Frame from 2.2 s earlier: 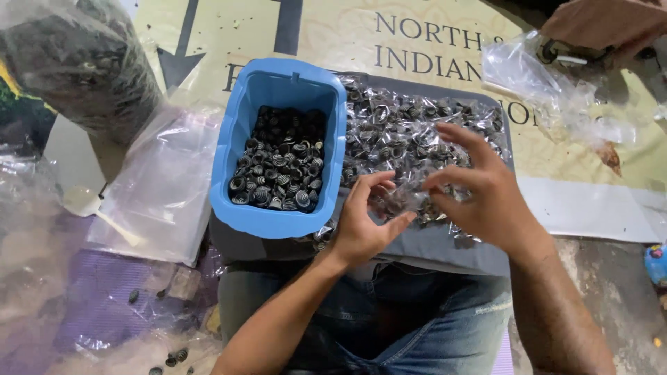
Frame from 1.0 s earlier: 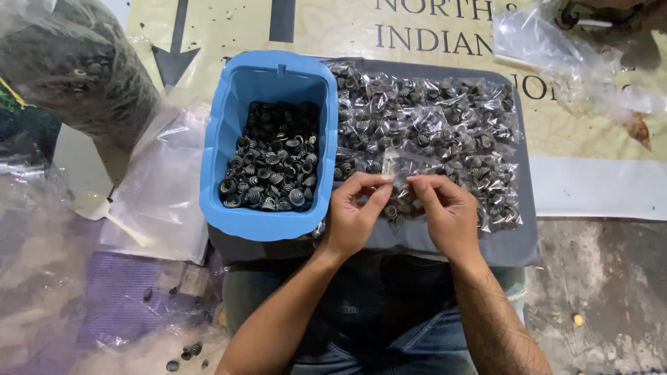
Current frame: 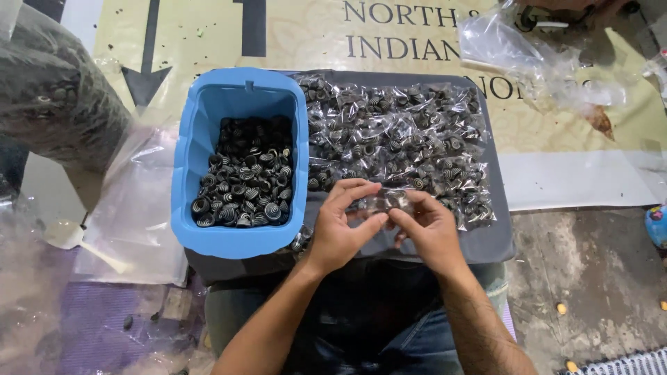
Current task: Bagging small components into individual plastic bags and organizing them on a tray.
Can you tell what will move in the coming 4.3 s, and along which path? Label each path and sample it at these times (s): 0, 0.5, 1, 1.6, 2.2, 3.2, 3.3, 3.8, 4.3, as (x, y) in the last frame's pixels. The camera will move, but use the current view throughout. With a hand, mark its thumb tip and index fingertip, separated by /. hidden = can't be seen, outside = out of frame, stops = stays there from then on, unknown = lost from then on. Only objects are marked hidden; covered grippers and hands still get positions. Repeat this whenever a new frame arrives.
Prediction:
small clear bag of striped shells: (385, 204) (370, 205) (379, 208) stops
tiny dark shell piece: hidden hidden (349, 224) (344, 264) (339, 303) outside hidden hidden hidden
left hand: (386, 216)/(379, 185) (376, 204)/(377, 188) (386, 294)/(388, 289) (411, 355)/(417, 350) (337, 313)/(346, 308) outside (189, 358)/outside (421, 323)/(414, 310) (418, 307)/(419, 296)
right hand: (396, 211)/(401, 201) (455, 140)/(440, 120) (375, 222)/(366, 208) (348, 239)/(338, 228) (346, 317)/(342, 307) (340, 328)/(332, 318) (347, 330)/(338, 318) (318, 247)/(305, 238) (298, 247)/(286, 246)

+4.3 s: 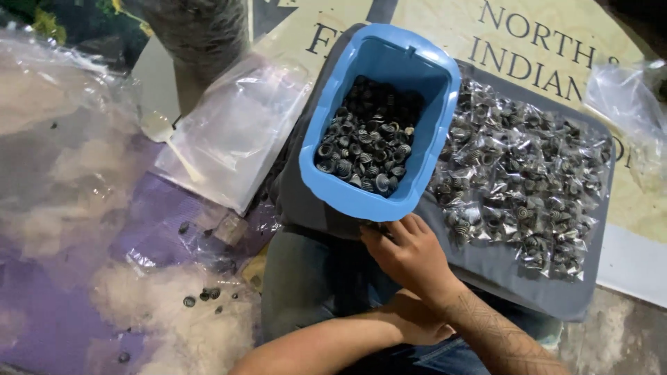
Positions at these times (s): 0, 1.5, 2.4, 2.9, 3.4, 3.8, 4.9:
small clear bag of striped shells: (375, 228) (416, 211) stops
small clear plastic bag: hidden hidden hidden (539, 258) (498, 210) (511, 236) (519, 252)
right hand: (367, 230)/(358, 225) (381, 307)/(375, 293) (398, 315)/(395, 308) (506, 295)/(513, 264) (515, 261)/(546, 249) (527, 243)/(544, 227) (521, 258)/(508, 258)

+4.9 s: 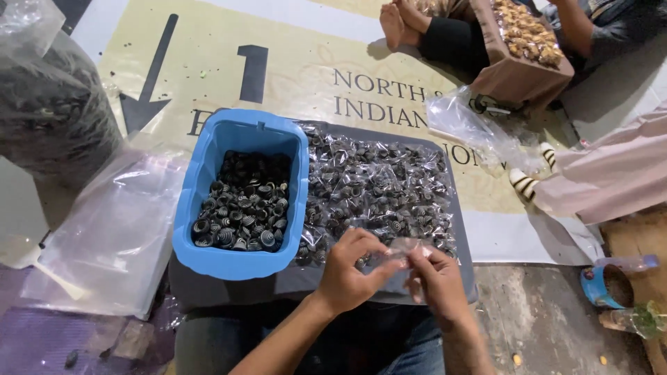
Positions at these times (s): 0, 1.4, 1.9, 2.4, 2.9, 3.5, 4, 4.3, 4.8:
small clear plastic bag: (402, 253) (384, 240) (372, 251) (369, 249) (359, 242) (356, 246) (354, 250) (352, 252) (347, 239)
black striped shell: hidden hidden hidden hidden hidden hidden hidden (252, 186) (323, 186)
left hand: (396, 266)/(390, 252) (392, 261)/(379, 209) (376, 258)/(374, 235) (369, 252)/(367, 235) (356, 253)/(357, 237) (358, 256)/(358, 253) (348, 262)/(346, 254) (345, 252)/(343, 226) (344, 242)/(344, 224)
right hand: (411, 256)/(403, 260) (404, 262)/(397, 248) (373, 279)/(370, 267) (373, 265)/(372, 254) (368, 243)/(367, 232) (238, 228)/(216, 206) (236, 218)/(227, 211) (245, 195)/(235, 190) (308, 202)/(302, 186)

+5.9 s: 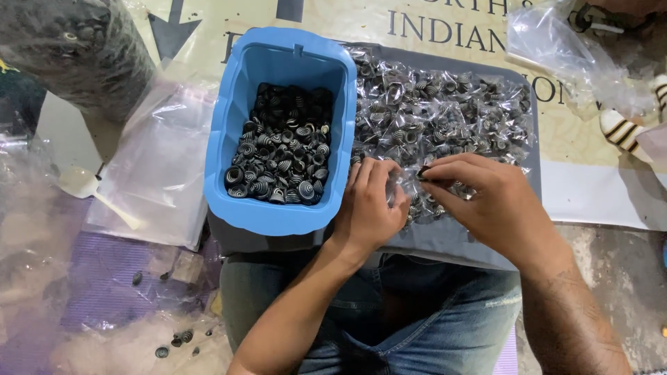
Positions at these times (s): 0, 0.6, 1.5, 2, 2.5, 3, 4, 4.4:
small clear plastic bag: (402, 187) hidden hidden hidden (400, 185) (406, 181) (411, 179) (416, 178)
black striped shell: hidden hidden hidden hidden (388, 150) (418, 172) hidden hidden
left hand: (396, 190)/(397, 171) (404, 189)/(399, 169) (404, 194)/(403, 196) (413, 193)/(405, 180) (397, 188)/(396, 171) (401, 187)/(397, 170) (430, 212)/(406, 150) (423, 206)/(420, 173)
right hand: (430, 195)/(427, 177) (377, 194)/(369, 177) (281, 166)/(272, 158) (272, 151)/(273, 147) (399, 165)/(387, 149) (432, 185)/(426, 173) (442, 187)/(436, 177) (472, 169)/(507, 121)

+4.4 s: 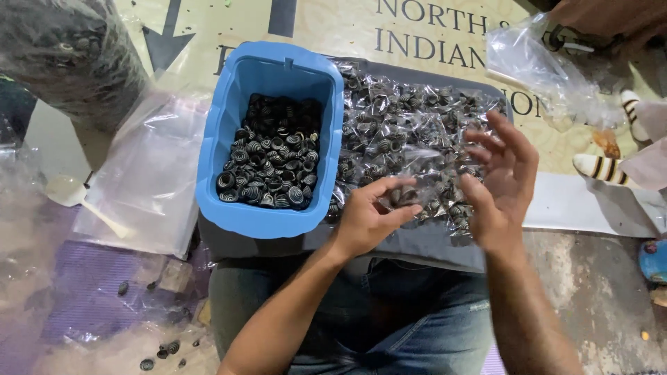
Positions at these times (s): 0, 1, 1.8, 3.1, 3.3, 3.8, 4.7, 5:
small clear plastic bag: (411, 185) (425, 187) (423, 186) (419, 183) (417, 191) (415, 194) (418, 199) (418, 204)
left hand: (417, 212)/(414, 181) (408, 195)/(411, 189) (416, 204)/(414, 187) (432, 227)/(395, 149) (427, 216)/(394, 151) (428, 224)/(407, 158) (406, 224)/(420, 178) (404, 222)/(424, 180)
right hand: (463, 176)/(494, 132) (425, 194)/(422, 196) (441, 182)/(459, 164) (467, 181)/(461, 179) (450, 199)/(450, 183) (451, 214)/(445, 198) (448, 204)/(428, 213) (461, 199)/(436, 207)

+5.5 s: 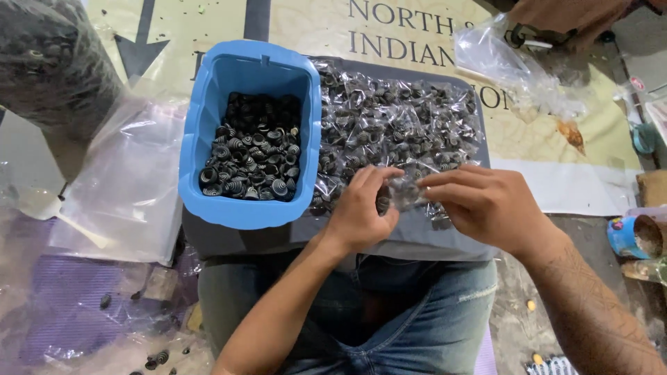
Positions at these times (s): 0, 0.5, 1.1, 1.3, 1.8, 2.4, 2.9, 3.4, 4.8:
small clear plastic bag: (402, 191) (394, 188) (373, 192) (371, 190) (372, 187) (365, 179) (370, 176) (356, 176) (397, 191)
black striped shell: hidden hidden hidden hidden (260, 137) (314, 108) (399, 158) hidden hidden
left hand: (389, 208)/(404, 173) (388, 203)/(395, 167) (384, 198)/(377, 169) (384, 197)/(378, 166) (383, 192)/(377, 153) (377, 185)/(369, 156) (380, 179)/(367, 153) (378, 179)/(355, 148) (390, 193)/(393, 191)
right hand: (446, 190)/(425, 196) (412, 199)/(406, 198) (276, 154)/(269, 136) (259, 152)/(259, 125) (258, 145)/(256, 137) (315, 119)/(300, 111) (410, 167)/(394, 153) (441, 153)/(446, 134) (407, 190)/(406, 185)

